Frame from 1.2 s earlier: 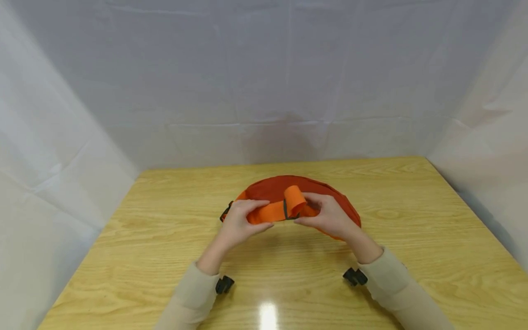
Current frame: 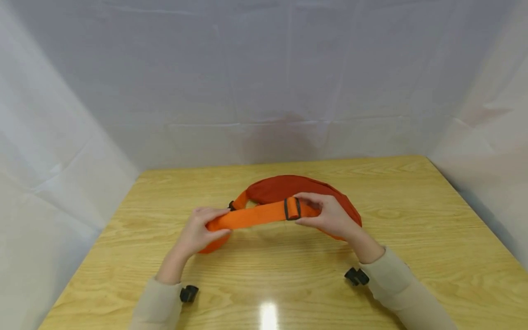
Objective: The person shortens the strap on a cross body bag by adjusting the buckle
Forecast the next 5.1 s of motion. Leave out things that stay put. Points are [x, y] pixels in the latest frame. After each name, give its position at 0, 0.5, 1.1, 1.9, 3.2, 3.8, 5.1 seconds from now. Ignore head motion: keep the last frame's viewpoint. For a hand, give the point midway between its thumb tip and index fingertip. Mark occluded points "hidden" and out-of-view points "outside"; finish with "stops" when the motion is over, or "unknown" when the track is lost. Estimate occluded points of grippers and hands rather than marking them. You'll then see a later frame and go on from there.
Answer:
left hand: [225, 220] [215, 221] [225, 210] [232, 201] [259, 213] [278, 215] [279, 217]
right hand: [287, 208] [286, 215] [278, 219] [267, 228] [277, 211] [278, 211] [286, 212]

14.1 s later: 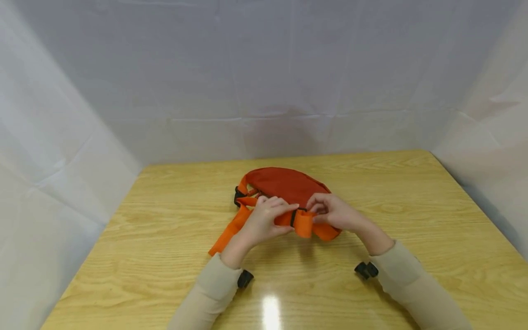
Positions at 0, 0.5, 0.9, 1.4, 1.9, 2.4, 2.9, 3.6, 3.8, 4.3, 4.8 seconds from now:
left hand: [289, 216] [287, 215] [288, 215] [287, 213] [289, 214] [289, 215] [291, 215] [288, 213] [288, 213] [281, 211] [264, 210]

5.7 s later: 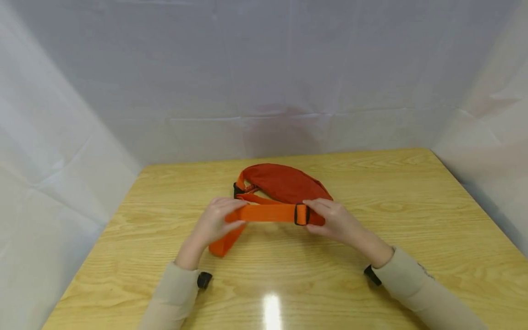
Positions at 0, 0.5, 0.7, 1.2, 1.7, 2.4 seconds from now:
left hand: [241, 212] [243, 214] [242, 211] [237, 207] [226, 203] [260, 231]
right hand: [296, 215] [297, 213] [297, 213] [296, 214] [299, 214] [313, 221]

